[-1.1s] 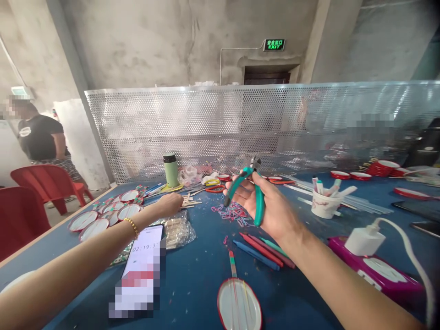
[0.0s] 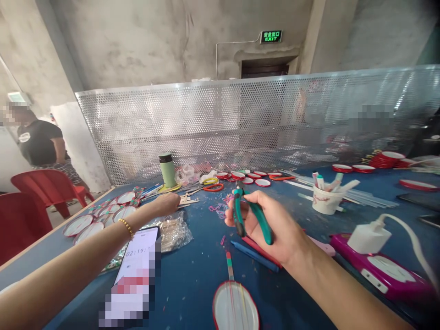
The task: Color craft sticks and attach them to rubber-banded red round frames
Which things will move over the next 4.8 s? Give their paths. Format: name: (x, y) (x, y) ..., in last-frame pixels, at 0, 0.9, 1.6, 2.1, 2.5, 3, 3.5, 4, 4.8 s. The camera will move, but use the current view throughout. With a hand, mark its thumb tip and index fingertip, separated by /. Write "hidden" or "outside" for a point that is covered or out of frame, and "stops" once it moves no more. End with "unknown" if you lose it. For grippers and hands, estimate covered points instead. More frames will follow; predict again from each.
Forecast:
teal-handled cutting pliers: (243, 204) (248, 195) (250, 187) (232, 205) (225, 208) (224, 213) (223, 213) (223, 214) (214, 213)
thin wooden stick: hidden hidden (212, 200) (201, 183) (208, 186) (214, 194) (212, 195) (213, 196) hidden
left hand: (181, 207)/(177, 206) (236, 219)/(212, 224) (210, 209)/(212, 219) (190, 191)/(193, 204) (200, 194)/(201, 205) (204, 199)/(207, 211) (204, 202)/(207, 213) (204, 201)/(208, 214) (188, 197)/(194, 198)
right hand: (243, 197)/(240, 196) (237, 203)/(235, 188) (244, 189)/(238, 195) (231, 223)/(224, 218) (230, 231)/(221, 223) (233, 233)/(221, 226) (234, 234)/(222, 228) (232, 237)/(224, 231) (210, 223)/(208, 224)

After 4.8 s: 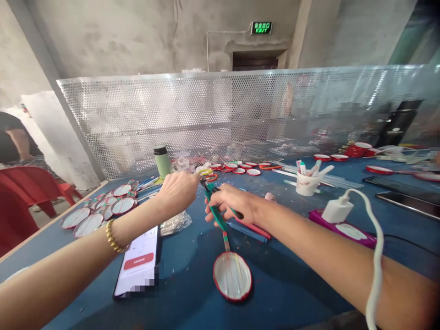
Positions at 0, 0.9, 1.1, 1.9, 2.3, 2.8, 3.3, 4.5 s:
teal-handled cutting pliers: (213, 197) (206, 211) (205, 211) (204, 209) (205, 210) (206, 210) (211, 221) (202, 205)
left hand: (188, 184)/(193, 186) (184, 198)/(191, 199) (184, 196)/(189, 197) (184, 195)/(190, 197) (185, 195)/(190, 198) (188, 195)/(192, 197) (205, 208)/(211, 192) (177, 196)/(181, 200)
right hand: (210, 206)/(207, 207) (202, 214)/(198, 216) (201, 211)/(197, 214) (200, 209)/(197, 213) (202, 210)/(198, 213) (200, 206)/(199, 212) (196, 200)/(198, 210) (194, 206)/(194, 210)

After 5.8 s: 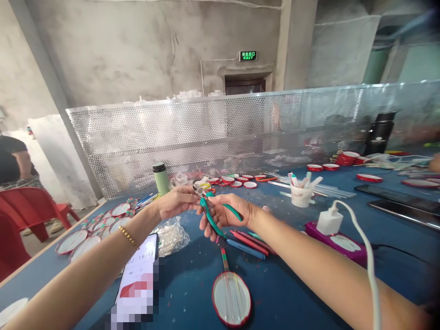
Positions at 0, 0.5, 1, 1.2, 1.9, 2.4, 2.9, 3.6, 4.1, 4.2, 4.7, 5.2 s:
teal-handled cutting pliers: (211, 208) (219, 184) hidden hidden hidden (232, 196) stops
thin wooden stick: (197, 194) (199, 194) (192, 209) (189, 219) (206, 227) (208, 234) (210, 239) (211, 242) (204, 235) (204, 233) (194, 192) (174, 192)
left hand: (200, 199)/(206, 197) (200, 199)/(199, 201) (190, 215)/(191, 214) (187, 221)/(189, 222) (204, 221)/(205, 226) (203, 234)/(206, 239) (206, 238)/(210, 245) (205, 240)/(212, 247) (200, 235)/(204, 239) (200, 234)/(203, 238) (192, 192)/(192, 196) (171, 195)/(174, 199)
right hand: (209, 200)/(202, 214) (215, 176)/(210, 188) (218, 192)/(221, 188) (222, 192)/(225, 187) (208, 198)/(204, 204) (212, 228)/(214, 236) (210, 237)/(214, 243) (215, 245)/(218, 249) (244, 194)/(241, 201) (250, 195)/(247, 203) (232, 181)/(231, 188) (197, 188)/(198, 183)

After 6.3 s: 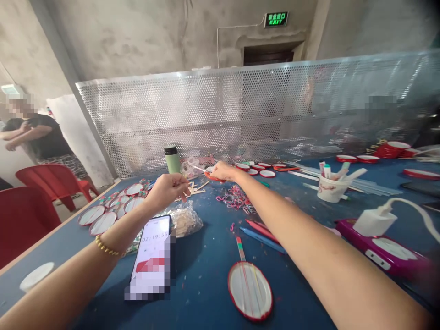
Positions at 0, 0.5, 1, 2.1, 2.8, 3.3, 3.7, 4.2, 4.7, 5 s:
thin wooden stick: (190, 184) (190, 182) (205, 189) (205, 198) (205, 197) (204, 192) (189, 183) (192, 186) (211, 235) (203, 229)
orange and yellow scissors: (210, 173) (219, 182) (229, 208) (224, 216) (223, 215) (227, 180) (221, 184) (227, 188) stops
left hand: (191, 186)/(189, 190) (194, 184)/(190, 186) (210, 191)/(207, 195) (213, 202)/(213, 204) (213, 200)/(211, 204) (206, 194)/(204, 199) (192, 186)/(192, 186) (195, 190)/(192, 190) (210, 236)/(211, 239) (205, 230)/(203, 234)
right hand: (205, 174)/(207, 174) (212, 186)/(209, 176) (216, 214)/(222, 200) (219, 220)/(221, 207) (219, 219)/(217, 212) (223, 182)/(225, 185) (218, 181)/(221, 177) (208, 182)/(212, 186) (229, 326)/(241, 262) (232, 305)/(236, 259)

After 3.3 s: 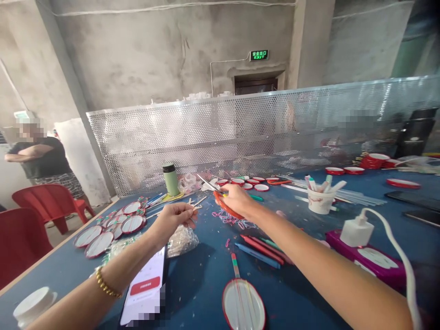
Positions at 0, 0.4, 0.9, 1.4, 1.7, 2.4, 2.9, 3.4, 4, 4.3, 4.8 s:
thin wooden stick: (197, 208) (183, 200) (186, 203) (201, 249) (195, 244) (220, 276) (215, 274) (217, 285) (217, 289) (212, 278) (226, 259)
red round frame with craft stick handle: (243, 305) (243, 305) (243, 305) (243, 305) (241, 306) (251, 292) (226, 289) (229, 297) (238, 301) stops
left hand: (198, 210)/(198, 215) (186, 202)/(186, 203) (189, 207)/(186, 207) (200, 249)/(202, 253) (196, 245)/(195, 249) (222, 279)/(224, 284) (224, 276)/(221, 283) (225, 285)/(223, 293) (216, 286)/(222, 296) (207, 277)/(216, 283) (225, 257)/(231, 266)
right hand: (216, 198)/(218, 201) (213, 197)/(216, 193) (201, 198)/(205, 202) outside/(234, 279) (225, 327)/(229, 276) (281, 303)/(237, 251) (248, 298)/(241, 257) (236, 314)/(235, 289) (240, 317)/(235, 283) (274, 296)/(267, 299) (303, 233)/(306, 241)

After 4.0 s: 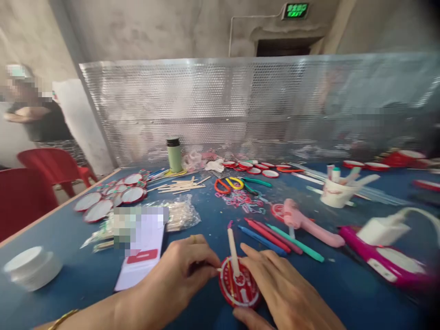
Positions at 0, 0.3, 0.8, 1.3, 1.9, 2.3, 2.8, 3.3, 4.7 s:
thin wooden stick: (219, 270) (215, 259) (234, 243) (218, 231) stops
pink glue gun: (301, 219) (301, 219) (301, 219) (302, 220) (287, 220) (274, 221) (286, 219) (280, 221) (270, 225)
left hand: (219, 267)/(224, 277) (209, 257)/(219, 264) (233, 242)/(238, 251) (215, 225)/(222, 232) (211, 225)/(215, 233) stops
right hand: (240, 297)/(238, 266) (285, 288)/(275, 288) (320, 225)/(321, 234) (310, 223)/(313, 230) unknown

